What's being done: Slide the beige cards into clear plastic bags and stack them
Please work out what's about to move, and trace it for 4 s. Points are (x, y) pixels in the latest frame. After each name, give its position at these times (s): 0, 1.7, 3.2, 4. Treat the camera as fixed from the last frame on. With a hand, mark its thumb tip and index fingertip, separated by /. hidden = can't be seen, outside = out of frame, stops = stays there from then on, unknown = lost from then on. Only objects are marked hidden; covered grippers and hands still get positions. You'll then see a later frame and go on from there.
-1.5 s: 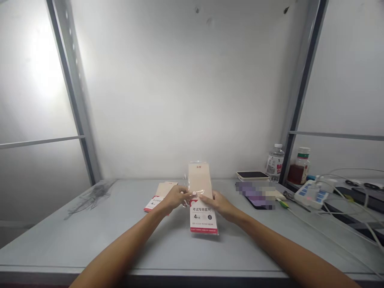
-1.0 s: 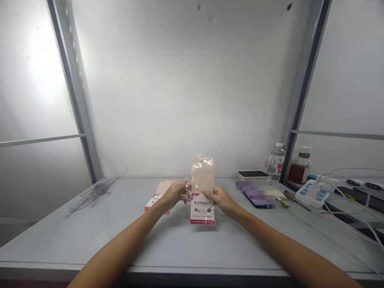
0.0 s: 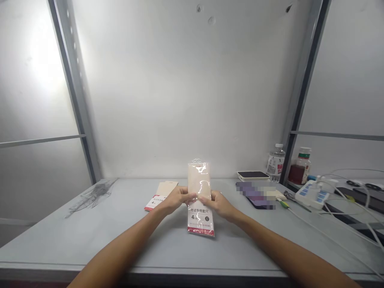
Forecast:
beige card in clear plastic bag: (200, 198) (200, 211) stops
beige card with red and white label: (161, 194) hidden (186, 185) (190, 187)
clear plastic bag: hidden (224, 199) (213, 184) (212, 183)
right hand: (200, 198)/(196, 201) (227, 201)/(229, 198) (211, 183)/(208, 173) (217, 175)/(211, 168)

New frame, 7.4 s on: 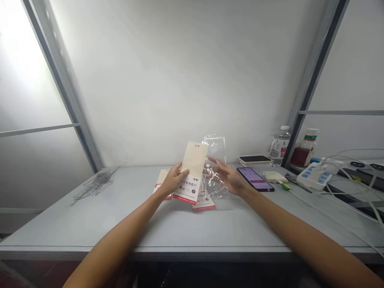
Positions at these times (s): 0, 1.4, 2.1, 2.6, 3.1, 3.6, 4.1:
beige card with red and white label: (192, 172) (197, 170) (201, 178) (202, 178) (200, 176) stops
clear plastic bag: (215, 166) (207, 168) (202, 176) (202, 178) (200, 176) stops
left hand: (190, 170)/(191, 164) (193, 172)/(191, 163) (197, 176)/(189, 177) (195, 175)/(189, 180) (187, 165)/(188, 174) (195, 173)/(193, 180) (196, 173)/(194, 179)
right hand: (216, 162)/(208, 157) (207, 169)/(198, 169) (205, 173)/(200, 176) (206, 173)/(200, 176) (202, 179)/(201, 181) stops

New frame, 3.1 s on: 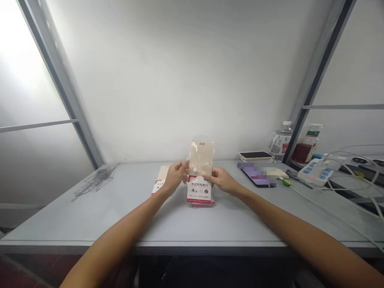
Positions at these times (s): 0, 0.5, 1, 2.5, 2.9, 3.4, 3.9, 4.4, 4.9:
beige card with red and white label: (200, 173) (201, 174) (199, 174) (209, 197) stops
beige card with red and white label: (160, 179) (160, 179) (160, 179) (167, 178) (184, 166) (188, 167) (191, 165) (191, 166) (191, 168)
clear plastic bag: (200, 173) (201, 174) (199, 174) (209, 197) stops
clear plastic bag: hidden hidden hidden hidden (221, 166) (212, 163) (217, 152) (214, 153) (218, 158)
left hand: (188, 161)/(188, 170) (195, 169)/(193, 176) (197, 169)/(195, 175) (170, 184)/(162, 176) (183, 166)/(182, 167) (184, 165)/(186, 169) (187, 164)/(188, 163) (187, 165)/(188, 166) (188, 166)/(189, 166)

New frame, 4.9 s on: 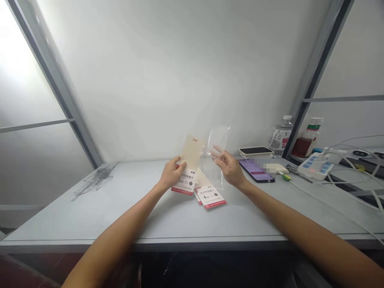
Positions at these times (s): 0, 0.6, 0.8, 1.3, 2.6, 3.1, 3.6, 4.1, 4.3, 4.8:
beige card with red and white label: (189, 165) (189, 166) (192, 167) (193, 170) (189, 161) (191, 159) (191, 159) (194, 162) (198, 163) (200, 165)
clear plastic bag: (217, 154) (213, 153) (215, 154) (216, 160) (207, 160) stops
left hand: (187, 162)/(188, 163) (186, 164)/(188, 162) (190, 163)/(190, 160) (192, 166)/(193, 163) (186, 161)/(185, 159) (184, 159)/(183, 156) (185, 159)/(183, 157) (188, 162)/(189, 159) (192, 163)/(196, 166) (195, 168)/(198, 176)
right hand: (215, 161)/(220, 165) (212, 163)/(218, 167) (213, 162)/(219, 165) (218, 157)/(214, 152) (211, 158)/(201, 162) (211, 158)/(202, 161) (211, 159)/(201, 161) (208, 160)/(198, 164) (211, 158)/(202, 163) (213, 157)/(205, 166)

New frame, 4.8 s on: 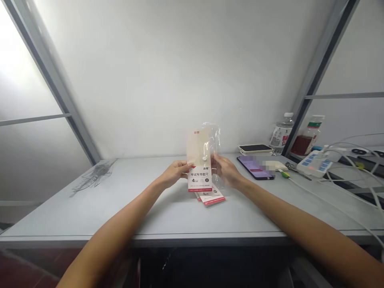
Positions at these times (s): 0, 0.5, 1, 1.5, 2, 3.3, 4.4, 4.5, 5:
beige card with red and white label: (199, 160) (198, 158) (201, 162) (203, 163) (203, 164) (202, 168) (201, 170) (202, 168) (201, 172)
clear plastic bag: (207, 154) (205, 154) (203, 159) (203, 162) (203, 163) (202, 168) (201, 170) (202, 168) (201, 172)
left hand: (194, 164)/(198, 172) (193, 163)/(191, 167) (193, 162)/(193, 168) (196, 167)/(190, 172) (188, 158)/(192, 173) (195, 166)/(195, 173) (197, 165)/(195, 173) (196, 165)/(194, 173) (196, 165)/(189, 177)
right hand: (213, 153)/(204, 162) (206, 160)/(203, 169) (204, 163)/(201, 169) (204, 165)/(198, 169) (205, 167)/(198, 167) (203, 172)/(198, 172) (202, 174)/(199, 175) (203, 169)/(201, 171) (203, 166)/(204, 168)

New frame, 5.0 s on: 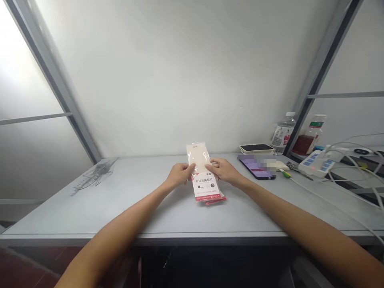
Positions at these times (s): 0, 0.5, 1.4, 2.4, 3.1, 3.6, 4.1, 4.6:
beige card with red and white label: (202, 172) (204, 183) (204, 169) stops
clear plastic bag: (202, 172) (204, 183) (204, 169) stops
left hand: (197, 164)/(190, 177) (187, 163)/(175, 172) (196, 166)/(192, 170) (194, 171)/(192, 174) (194, 173)/(191, 180) (194, 173)/(188, 181) (194, 172)/(187, 181) (194, 169)/(191, 178)
right hand: (205, 165)/(205, 167) (208, 167)/(213, 174) (204, 169)/(205, 171) (204, 173)/(212, 182) (206, 176)/(211, 185) (206, 177)/(210, 184) (205, 178)/(209, 185) (205, 175)/(210, 183)

